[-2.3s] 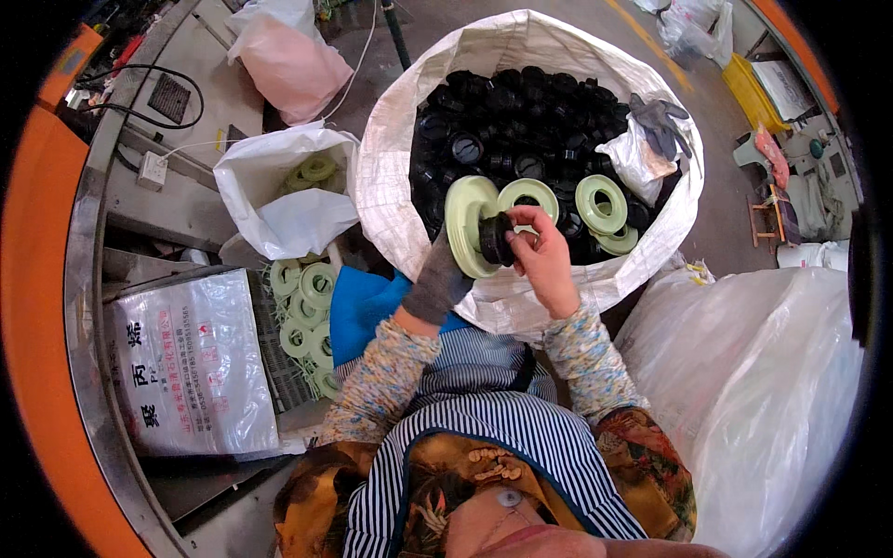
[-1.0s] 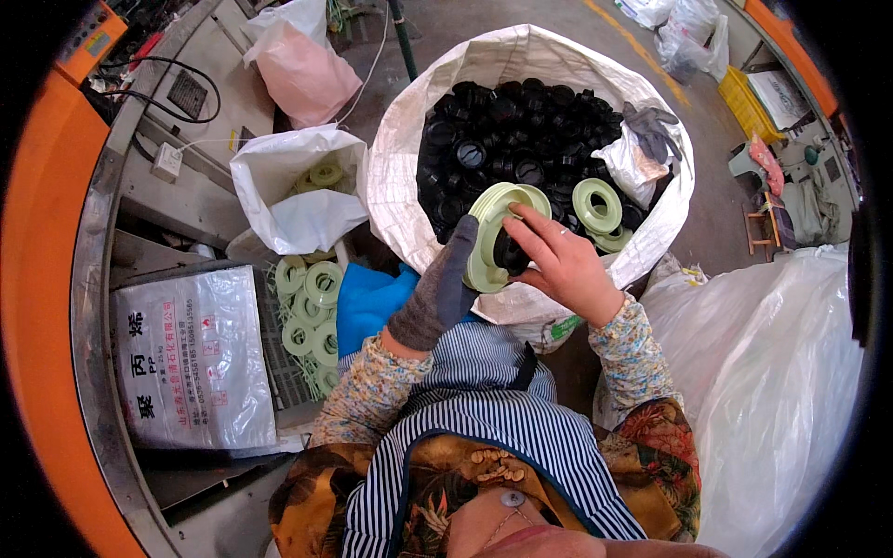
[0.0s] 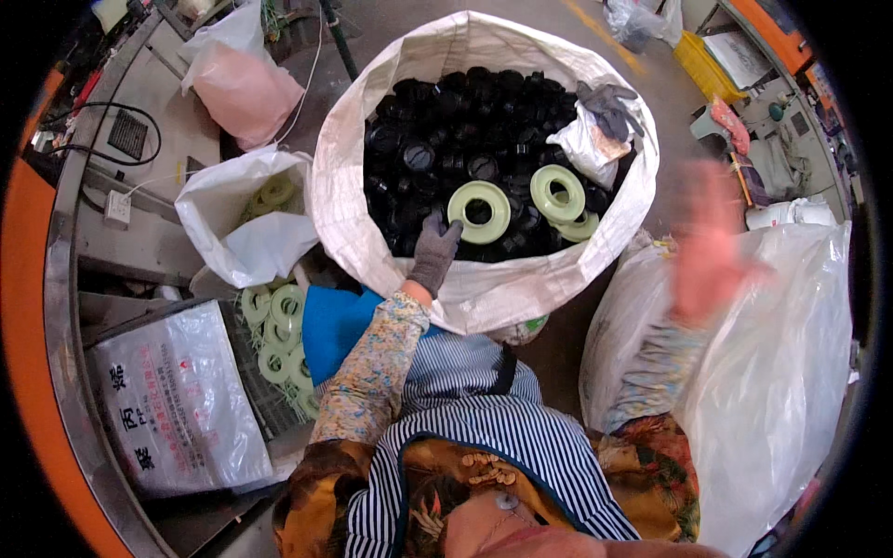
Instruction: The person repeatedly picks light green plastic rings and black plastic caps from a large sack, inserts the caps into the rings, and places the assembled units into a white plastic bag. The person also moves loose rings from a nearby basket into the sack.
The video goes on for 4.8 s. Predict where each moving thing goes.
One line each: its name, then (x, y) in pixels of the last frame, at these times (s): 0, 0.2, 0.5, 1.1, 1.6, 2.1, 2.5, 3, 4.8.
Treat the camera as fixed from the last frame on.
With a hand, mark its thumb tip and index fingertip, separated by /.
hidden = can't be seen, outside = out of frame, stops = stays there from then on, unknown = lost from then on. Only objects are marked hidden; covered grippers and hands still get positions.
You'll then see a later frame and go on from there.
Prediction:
light green plastic ring: (479, 212) (485, 210) (479, 199) (471, 251) (507, 276) (604, 356) (677, 414) (758, 460) hidden
black plastic cap: hidden hidden (542, 216) (500, 248) (499, 250) (590, 322) (666, 392) (758, 460) hidden
left hand: (464, 223)/(448, 215) (470, 226)/(458, 229) (478, 215)/(468, 214) (475, 240)/(469, 203) (498, 280)/(494, 228) (539, 380)/(570, 299) (636, 372)/(674, 302) (682, 461)/(701, 472) (625, 479)/(661, 472)
right hand: (736, 288)/(720, 189) (527, 242)/(533, 233) (534, 235)/(538, 228) (499, 277)/(499, 218) (493, 268)/(514, 235) (627, 359)/(615, 318) (690, 443)/(705, 400) (674, 515)/(688, 493) (745, 409)/(751, 393)

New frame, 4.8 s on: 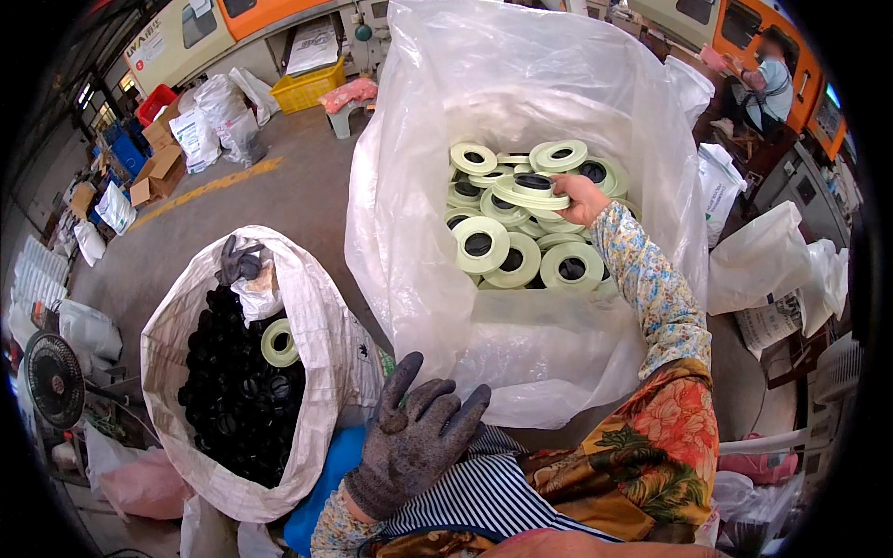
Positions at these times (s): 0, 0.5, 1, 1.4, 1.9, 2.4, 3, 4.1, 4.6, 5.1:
green ring with black cap: (532, 191) (529, 194) (479, 250) (355, 313) (406, 221) (518, 296) stops
green ring with black cap: hidden hidden hidden hidden (607, 239) (591, 177) (569, 158) (553, 183) (500, 277) (500, 277)
green ring with black cap: hidden hidden hidden hidden (615, 224) (615, 224) (615, 224) (615, 224) (606, 216) (576, 216)
left hand: (470, 434)/(483, 391) (472, 435)/(483, 392) (477, 282)/(438, 224) (410, 353)/(346, 278) (340, 339)/(348, 262) (482, 395)/(467, 345) (478, 391)/(466, 344) unknown
right hand: (551, 188)/(540, 175) (551, 185)/(543, 177) (530, 209)/(495, 188) (411, 269)/(407, 190) (432, 221)/(435, 157) (591, 167)/(592, 157) (583, 153)/(577, 145) (578, 172)/(567, 161) (611, 220)/(595, 198) (569, 215)/(566, 195)

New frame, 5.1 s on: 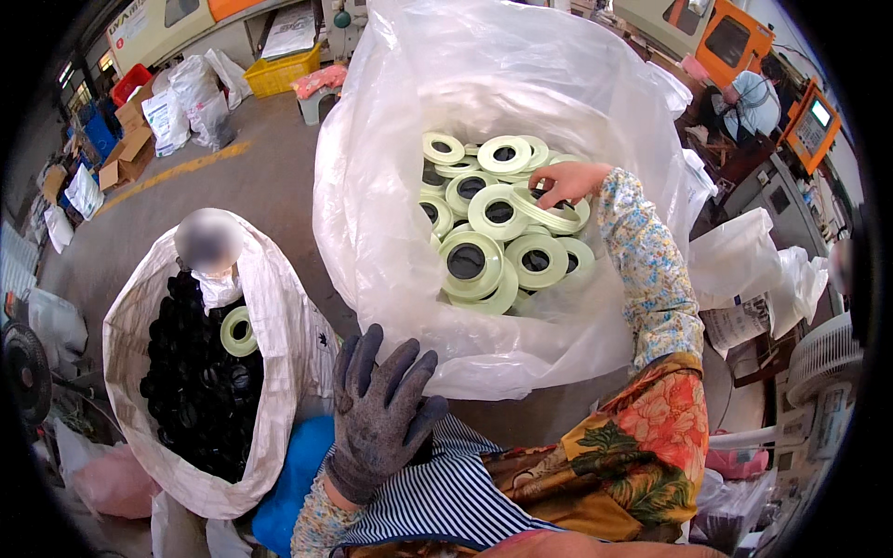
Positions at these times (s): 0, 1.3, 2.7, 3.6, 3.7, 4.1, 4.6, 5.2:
green ring with black cap: (546, 208) (163, 546) outside (238, 224) (504, 328) hidden hidden hidden
pair of light green rings: hidden hidden hidden hidden hidden outside (285, 549) (174, 414)
left hand: (441, 404)/(427, 359) (196, 497)/(149, 473) (196, 547)/(167, 529) (292, 535)/(273, 536) (287, 545)/(270, 549) outside outside (331, 554)/outside
right hand: (537, 207)/(535, 188) (206, 478)/(181, 421) (232, 515)/(178, 510) (278, 238)/(197, 272) (239, 380)/(217, 391) outside outside (167, 432)/(141, 435)

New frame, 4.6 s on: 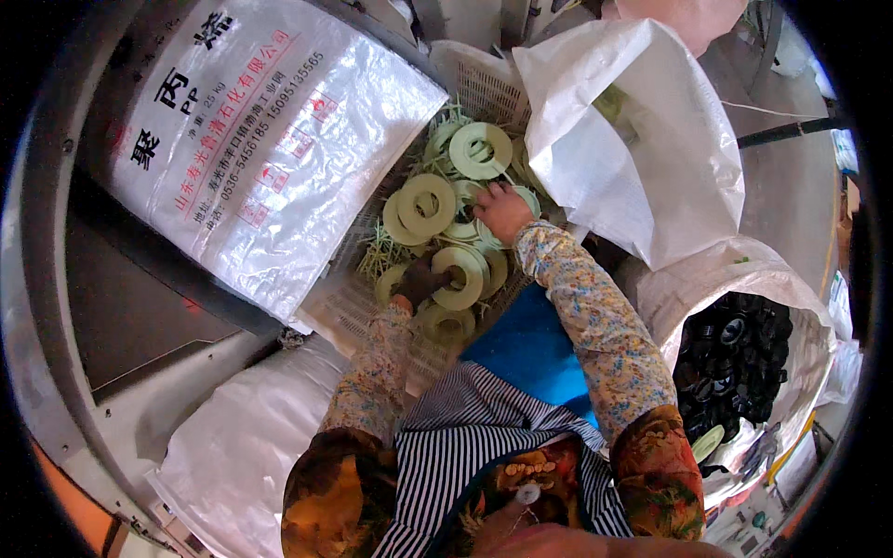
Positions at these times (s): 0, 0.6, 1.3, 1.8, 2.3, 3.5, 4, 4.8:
pair of light green rings: (518, 204) (751, 385) (750, 383) (750, 383) (750, 383) hidden hidden hidden
bunch of light green rings: (456, 276) (475, 286) (473, 279) (446, 301) (394, 284) (752, 338) (723, 317) (723, 317)
bunch of light green rings: hidden (532, 232) (515, 225) (503, 214) (500, 258) (700, 371) stops
bunch of light green rings: hidden hidden hidden hidden hidden (480, 164) (480, 164) (495, 147)
left hand: (454, 275)/(439, 250) (480, 279)/(469, 243) (484, 266)/(486, 244) (452, 290)/(456, 262) (395, 273)/(405, 254) (747, 409)/(753, 367) (464, 272)/(472, 248) (487, 154)/(462, 131)
right hand: (488, 217)/(479, 207) (754, 407)/(786, 367) (538, 227)/(531, 211) (509, 210)/(504, 191) (498, 246)/(488, 232) unknown

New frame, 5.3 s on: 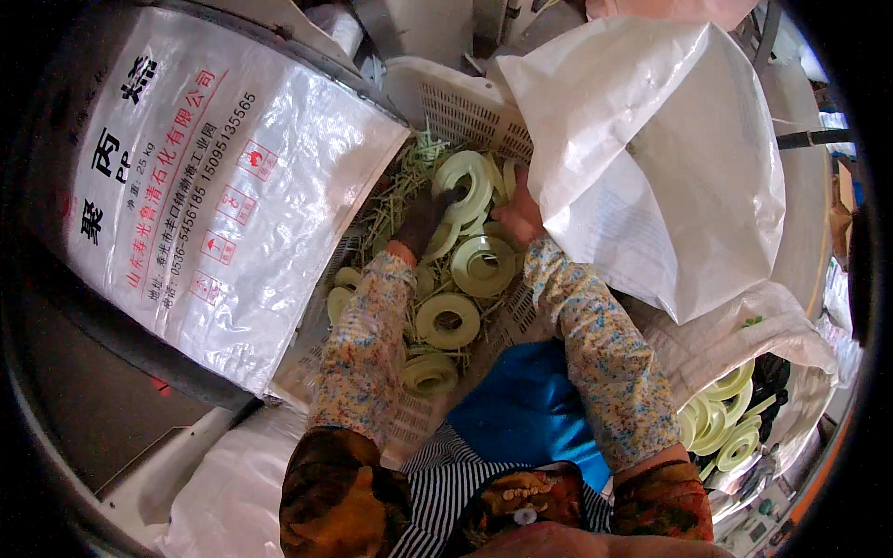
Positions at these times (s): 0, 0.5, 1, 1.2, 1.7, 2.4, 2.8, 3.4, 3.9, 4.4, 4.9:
bunch of light green rings: (467, 193) (451, 258) (783, 483) (755, 465) (735, 426) stops
bunch of light green rings: hidden (351, 316) (351, 316) (351, 316) (350, 312) (366, 289) (374, 274) (372, 255) (407, 242) (379, 262) (374, 296)
bunch of light green rings: hidden hidden (486, 282) (486, 282) (486, 282) (499, 241) (497, 243) (481, 222) (485, 200) (452, 232) (411, 253)
left hand: (448, 191)/(445, 184) (419, 291)/(422, 251) (745, 531)/(787, 459) (705, 499)/(743, 467) (368, 322)/(337, 302) (408, 305)/(362, 266) (408, 286)/(355, 255) (411, 271)/(368, 238) (436, 265)/(413, 215) (409, 263)/(373, 226) (363, 284)/(349, 263)
right hand: (489, 205)/(516, 160) (469, 311)/(507, 240) unknown

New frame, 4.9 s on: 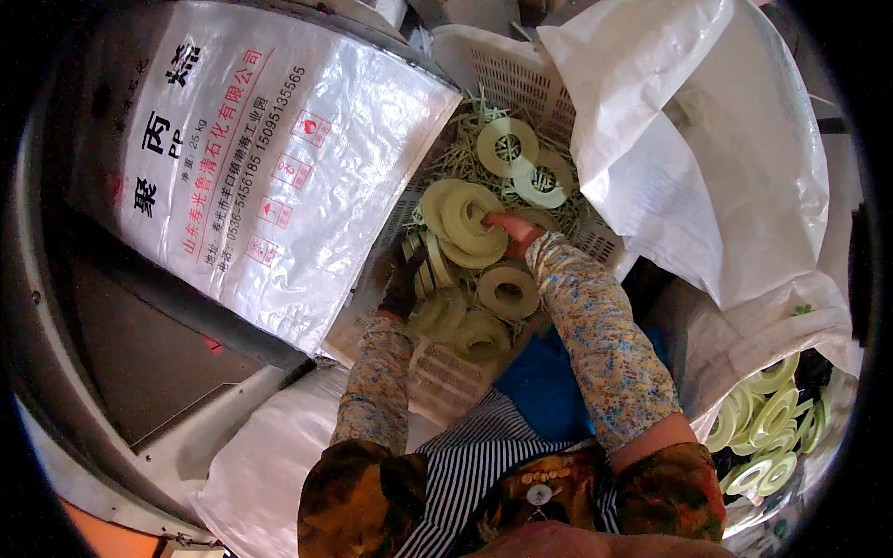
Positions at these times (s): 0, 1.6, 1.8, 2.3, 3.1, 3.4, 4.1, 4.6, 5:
bunch of light green rings: (430, 262) (411, 241) (397, 300) hidden hidden hidden hidden hidden hidden
bunch of light green rings: (467, 220) (404, 334) (407, 385) hidden hidden hidden hidden hidden hidden
pair of light green rings: hidden hidden hidden (486, 348) (505, 291) (506, 292) (512, 272) (541, 286) hidden
bunch of light green rings: hidden hidden hidden (421, 367) (451, 310) (453, 314) (470, 332) (502, 335) (506, 324)
left hand: (419, 250)/(406, 230) (409, 303)/(413, 279) (398, 372)/(407, 331) unknown
right hand: (483, 225)/(474, 218) (413, 322)/(413, 268) (414, 395)/(417, 332) unknown

